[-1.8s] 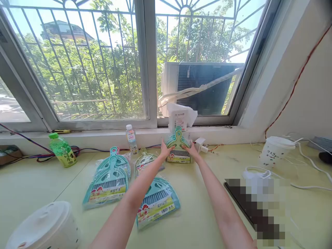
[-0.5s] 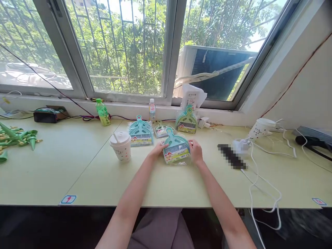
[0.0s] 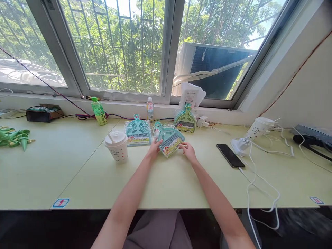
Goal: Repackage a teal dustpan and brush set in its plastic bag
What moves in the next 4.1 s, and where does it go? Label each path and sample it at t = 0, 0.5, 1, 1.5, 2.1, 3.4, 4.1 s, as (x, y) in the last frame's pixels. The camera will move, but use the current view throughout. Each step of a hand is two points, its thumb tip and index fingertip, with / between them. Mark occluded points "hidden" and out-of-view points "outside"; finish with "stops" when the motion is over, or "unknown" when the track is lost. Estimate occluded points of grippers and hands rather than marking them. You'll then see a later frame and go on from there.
teal dustpan: (170, 138) (175, 139) (189, 133) (190, 133) (182, 136) (166, 135) (168, 155)
teal hand brush: (170, 139) (175, 139) (189, 134) (190, 134) (182, 136) (204, 145) (192, 155)
colorful paper label: (172, 147) (180, 147) (193, 143) (193, 143) (188, 144) hidden (216, 155)
clear plastic bag: (169, 140) (167, 137) (149, 132) (139, 128) (138, 137) stops
left hand: (164, 139)/(161, 135) (164, 138)/(167, 140) (149, 135)/(150, 133) (147, 134)/(146, 132) (164, 139)/(164, 138) (155, 138)/(158, 144) (163, 146)/(154, 152)
right hand: (179, 144)/(181, 145) (181, 144)/(182, 142) (195, 141)/(196, 140) (195, 141)/(197, 140) (188, 142)/(190, 141) (204, 136)/(200, 140) (192, 149)/(196, 150)

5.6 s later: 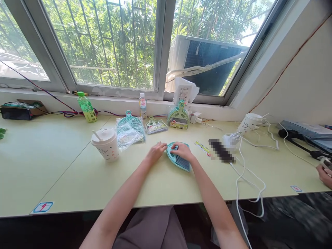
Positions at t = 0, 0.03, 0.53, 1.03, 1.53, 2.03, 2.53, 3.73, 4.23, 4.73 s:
teal dustpan: (178, 156) (178, 156) (175, 148) (165, 140) (166, 141) (168, 141) (167, 140) (174, 140) (175, 135) (171, 138)
teal hand brush: (179, 158) (179, 158) (175, 149) (165, 141) (166, 142) (168, 141) (167, 139) (173, 140) (174, 135) (171, 138)
colorful paper label: (204, 149) (204, 149) (204, 149) (199, 155) (196, 156) (171, 148) (169, 146) (178, 142) (179, 141) (175, 141)
clear plastic bag: (129, 136) (129, 136) (129, 136) (129, 136) (129, 136) (129, 136) (129, 136) (141, 131) (154, 124) (153, 127)
left hand: (161, 149)/(168, 147) (161, 148)/(169, 144) (169, 148)/(168, 142) (160, 141)/(158, 137) (161, 141)/(157, 137) (167, 142)/(163, 138) (167, 146)/(160, 137) (147, 138)/(151, 133) (153, 141)/(161, 133) (149, 142)/(155, 141)
right hand: (171, 151)/(172, 150) (171, 151)/(172, 150) (194, 138)/(195, 138) (192, 149)/(196, 149) (193, 149)/(195, 147) (171, 143)/(177, 137) (177, 140)/(183, 137) (178, 143)/(180, 141) (178, 141)/(180, 139) (176, 142)/(177, 140)

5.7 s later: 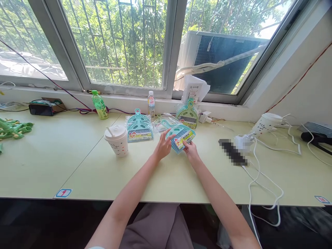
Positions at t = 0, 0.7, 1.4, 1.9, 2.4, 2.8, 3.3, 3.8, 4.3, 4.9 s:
teal dustpan: (181, 136) (183, 132) (183, 132) (177, 133) (180, 131) (180, 134) (179, 138) (171, 141) (171, 140) (182, 133)
teal hand brush: (180, 136) (183, 132) (183, 132) (176, 133) (179, 133) (179, 134) (179, 138) (171, 139) (171, 139) (181, 133)
colorful paper label: (185, 140) (188, 137) (190, 138) (184, 137) (187, 137) (187, 138) (185, 141) (179, 144) (180, 139) (185, 139)
clear plastic bag: (172, 128) (180, 127) (182, 130) (175, 131) (178, 131) (179, 134) (178, 138) (170, 141) (170, 140) (182, 134)
left hand: (172, 142)/(176, 136) (173, 137)/(177, 136) (169, 134)/(174, 135) (169, 135)/(174, 136) (179, 142)/(166, 132) (179, 144)/(161, 131) (176, 147)/(179, 150) (175, 145)/(176, 140) (179, 146)/(181, 138) (176, 138)/(174, 137)
right hand: (183, 140)/(185, 139) (185, 139)/(187, 137) (185, 138)/(187, 138) (182, 140)/(183, 138) (181, 139)/(183, 138) (184, 140)/(188, 137) (182, 142)/(187, 139) (176, 145)/(179, 139) (176, 145)/(178, 138) (185, 139)/(188, 136)

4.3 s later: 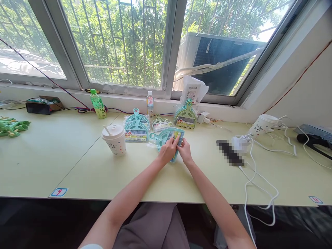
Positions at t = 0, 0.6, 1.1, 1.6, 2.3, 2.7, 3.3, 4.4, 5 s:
teal dustpan: (169, 140) (180, 133) (180, 135) (168, 135) (168, 137) (170, 138) (167, 136) (173, 135) (188, 126)
teal hand brush: (169, 139) (179, 133) (179, 135) (168, 134) (168, 136) (170, 137) (167, 136) (172, 135) (188, 127)
colorful paper label: (177, 139) (183, 139) (183, 141) (170, 139) (167, 142) (170, 142) (166, 140) (172, 142) (186, 133)
clear plastic bag: (168, 140) (180, 135) (180, 137) (169, 137) (168, 138) (170, 139) (168, 139) (172, 138) (187, 129)
left hand: (177, 146)/(179, 138) (174, 138)/(172, 137) (176, 142)/(174, 140) (162, 138)/(163, 136) (160, 138)/(163, 139) (162, 140)/(153, 133) (158, 138)/(159, 133) unknown
right hand: (174, 145)/(176, 138) (183, 139)/(186, 136) (181, 140)/(185, 137) (182, 143)/(179, 140) (180, 145)/(180, 147) (181, 145)/(184, 148) (177, 148)/(174, 142) (181, 142)/(187, 135) (195, 134)/(197, 129)

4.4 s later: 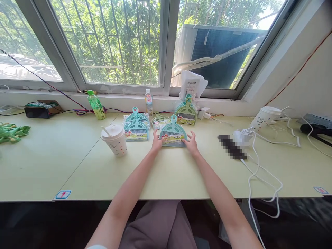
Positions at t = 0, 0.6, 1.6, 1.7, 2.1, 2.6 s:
teal dustpan: (173, 132) (188, 123) (183, 118) (182, 123) (182, 127) (184, 127)
teal hand brush: (173, 133) (188, 123) (183, 119) (182, 124) (182, 127) (184, 127)
colorful paper label: (173, 139) (186, 130) (184, 125) (183, 129) (185, 132) (185, 132)
clear plastic bag: (173, 136) (187, 125) (183, 120) (182, 125) (183, 128) (184, 129)
bagged olive dustpan set: (159, 122) (159, 122) (159, 123) (158, 126) (154, 133) (156, 133)
right hand: (182, 139)/(187, 132) (196, 130)/(197, 125) (190, 122)/(193, 115) (187, 125)/(187, 119) (194, 126)/(195, 126) unknown

